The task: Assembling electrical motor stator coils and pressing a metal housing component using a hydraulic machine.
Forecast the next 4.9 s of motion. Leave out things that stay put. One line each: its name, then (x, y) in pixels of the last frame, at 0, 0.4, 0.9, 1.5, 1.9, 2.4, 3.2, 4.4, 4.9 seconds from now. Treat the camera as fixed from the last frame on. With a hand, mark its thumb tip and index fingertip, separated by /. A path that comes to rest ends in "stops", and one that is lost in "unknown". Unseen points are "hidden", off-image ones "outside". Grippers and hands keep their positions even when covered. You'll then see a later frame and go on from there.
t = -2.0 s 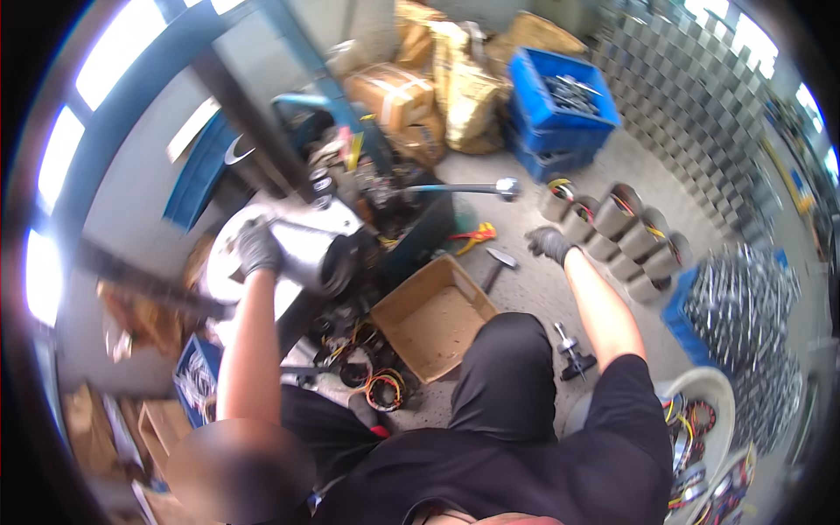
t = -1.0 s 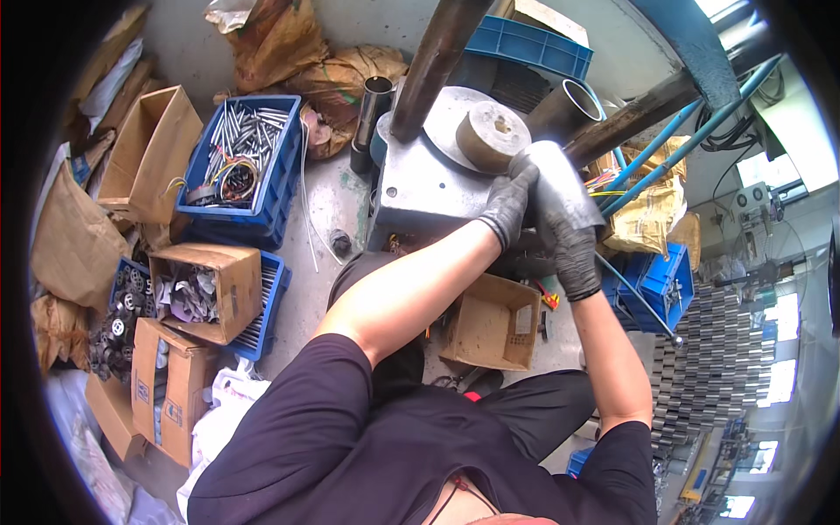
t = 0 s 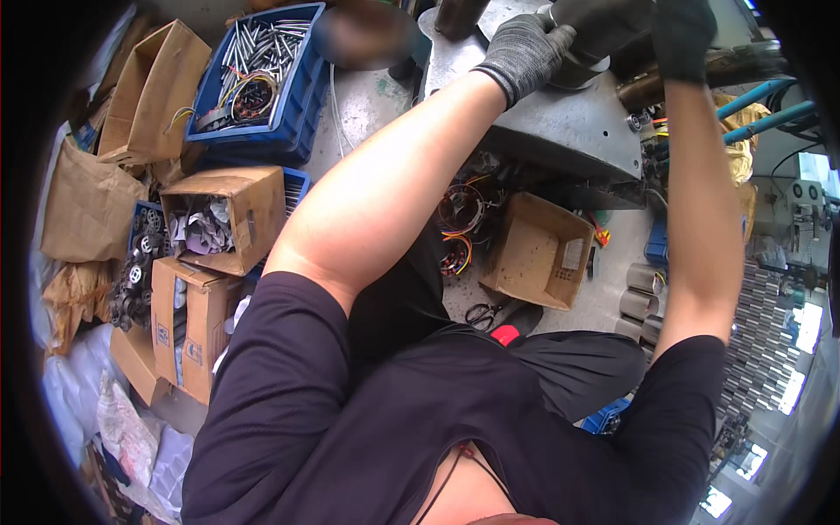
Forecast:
stator coil with colored lead wires: (461, 207) (461, 207) (472, 206) (615, 135) (591, 108) (581, 116) (583, 116) (635, 156) (640, 155)
left hand: (573, 33)/(560, 36) (581, 54)/(587, 32) (608, 106)/(588, 93) (599, 114)/(612, 80) (572, 90)/(595, 61) (554, 94)/(580, 73) (557, 95)/(584, 70) (579, 137)/(622, 102) (575, 141)/(621, 110)
right hand: outside (458, 235)/(468, 223) (477, 210)/(474, 211) (519, 214)/(512, 204) (455, 238)/(458, 224) (460, 246)/(461, 235) (453, 239)/(452, 227) (634, 168)/(637, 164) (627, 169)/(629, 167)

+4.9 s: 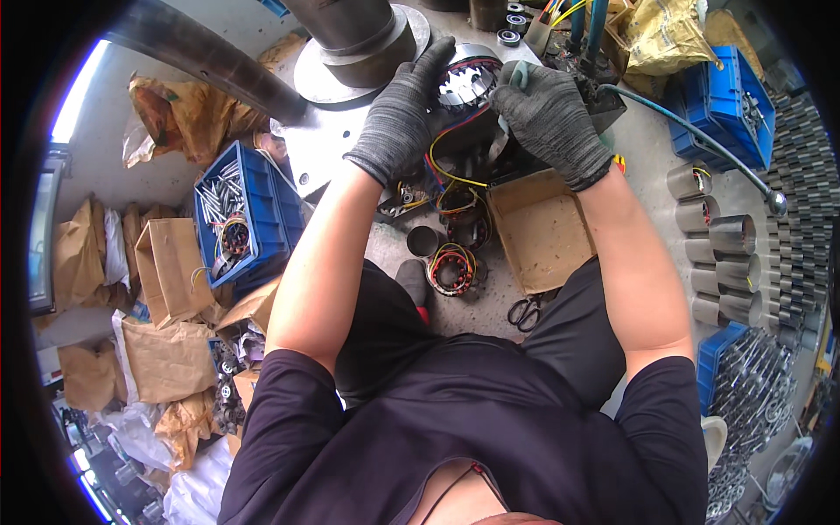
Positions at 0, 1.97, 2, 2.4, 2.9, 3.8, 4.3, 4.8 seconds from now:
stator coil with colored lead wires: (467, 79) (471, 83) (471, 82) (453, 71) (455, 73) (452, 71) (449, 84) (445, 60)
utility knife: (514, 84) (521, 84) (525, 87) (510, 96) (527, 108) (522, 111) (540, 116) (577, 120)
left hand: (440, 113)/(447, 48) (447, 100)/(453, 40) (450, 100)/(456, 41) (463, 101)/(426, 31) (463, 105)/(428, 38) (445, 101)/(424, 31) (427, 90)/(421, 50) (427, 95)/(415, 51)
right hand: (492, 99)/(498, 93) (496, 95)/(498, 91) (497, 98)/(499, 94) (499, 98)/(502, 87) (517, 108)/(511, 97) (514, 109)/(509, 102) (542, 109)/(537, 96) (560, 92)/(551, 64)

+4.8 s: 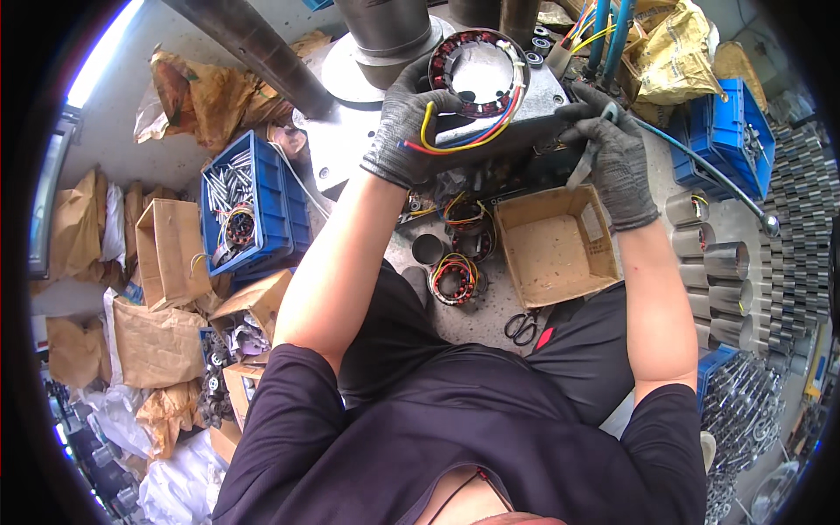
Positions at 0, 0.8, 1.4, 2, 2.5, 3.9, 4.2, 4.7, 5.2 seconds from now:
stator coil with colored lead wires: (478, 74) (489, 93) (494, 98) (499, 96) (502, 95) (493, 95) stops
utility knife: (593, 142) (529, 85) (564, 122) (561, 136) (516, 154) (508, 154) (502, 156) (556, 180) (544, 156)
left hand: (459, 104)/(449, 61) (478, 105)/(472, 49) (472, 112)/(473, 53) (472, 110)/(480, 58) (472, 110)/(484, 59) (473, 116)/(473, 63) (480, 122)/(473, 67) (478, 118)/(476, 59) (469, 116)/(474, 60)
right hand: (581, 115)/(574, 88) (517, 87)/(528, 61) (562, 129)/(561, 113) (564, 134)/(556, 122) (520, 173)/(512, 154) (510, 170)/(504, 149) (504, 176)/(498, 155) (552, 188)/(542, 174) (534, 162)/(527, 142)

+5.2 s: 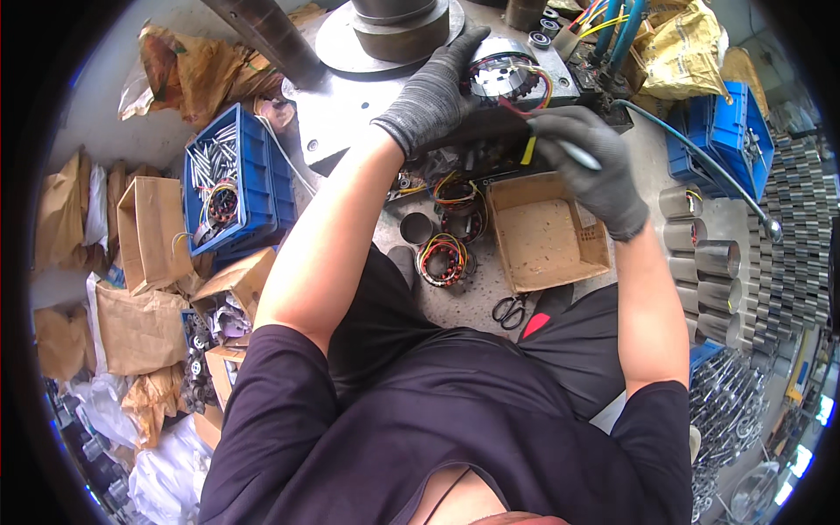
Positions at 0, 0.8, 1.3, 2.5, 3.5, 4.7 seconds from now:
stator coil with colored lead wires: (501, 72) (519, 69) (522, 69) (522, 69) (513, 75) (487, 67)
utility knife: (554, 138) (574, 108) (573, 102) (567, 106) (576, 122) (654, 104)
left hand: (475, 91)/(484, 34) (487, 82)/(509, 36) (490, 88)/(516, 35) (489, 84)/(511, 38) (487, 86)/(497, 40) (462, 59)/(448, 39)
right hand: (542, 143)/(538, 122) (557, 106)/(562, 96) (558, 98)/(560, 94) (552, 105)/(553, 96) (578, 111)/(573, 108) (634, 87)/(638, 83)

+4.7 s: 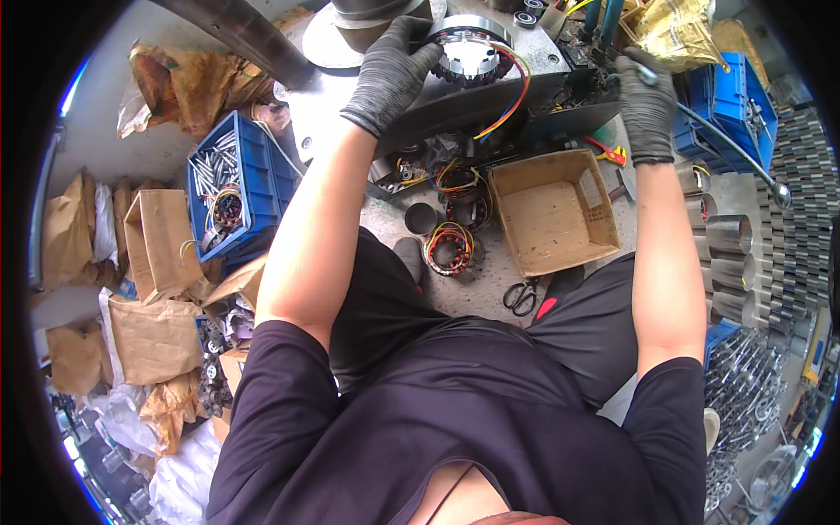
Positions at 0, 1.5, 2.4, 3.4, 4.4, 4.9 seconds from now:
stator coil with colored lead wires: (469, 51) (461, 48) (451, 49) (459, 51) (473, 45) (360, 10)
utility knife: (643, 72) (541, 72) (623, 73) (567, 81) (495, 235) (532, 76)
left hand: (442, 47)/(426, 28) (438, 61)/(422, 40) (425, 60)/(414, 38) (430, 59)/(423, 35) (447, 54)/(436, 35) (354, 51)/(361, 36)
right hand: (620, 57)/(624, 53) (521, 65)/(517, 62) (646, 61)/(640, 58) (555, 78)/(559, 70) (490, 240)/(483, 233) (538, 96)/(540, 78)

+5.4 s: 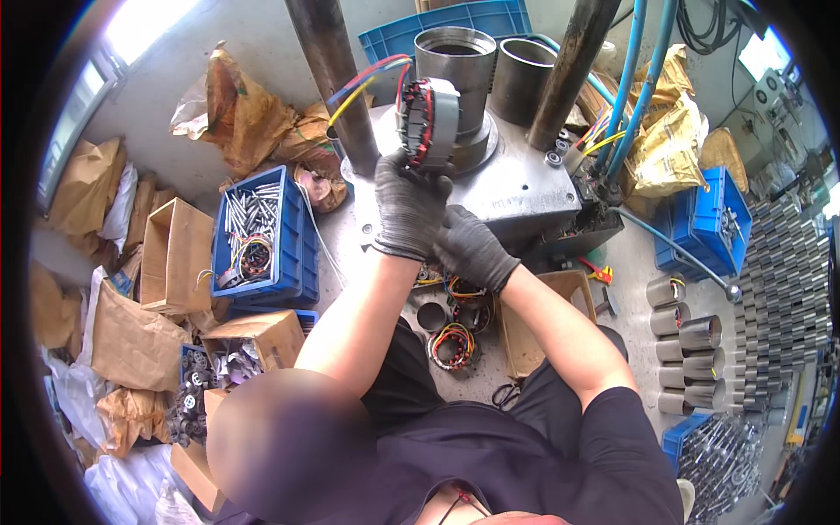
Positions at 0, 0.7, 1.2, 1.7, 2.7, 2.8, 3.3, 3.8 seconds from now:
stator coil with colored lead wires: (428, 123) (572, 207) (578, 242) (567, 255) (537, 89) (494, 36) (451, 29) (447, 32)
utility knife: (495, 209) (415, 204) stops
left hand: (399, 151)/(422, 146) (539, 221)/(532, 234) (551, 223)/(559, 211) (563, 237)/(555, 195) (539, 134)/(526, 107) (510, 70)/(485, 45) (469, 51)/(442, 38) (455, 57)/(435, 40)
right hand: (435, 244)/(423, 232) (610, 203)/(579, 177) (615, 227)/(578, 205) (611, 239)/(567, 215) (614, 217)/(566, 208) (601, 217)/(570, 216) (594, 216)/(575, 217) (596, 217)/(578, 217)

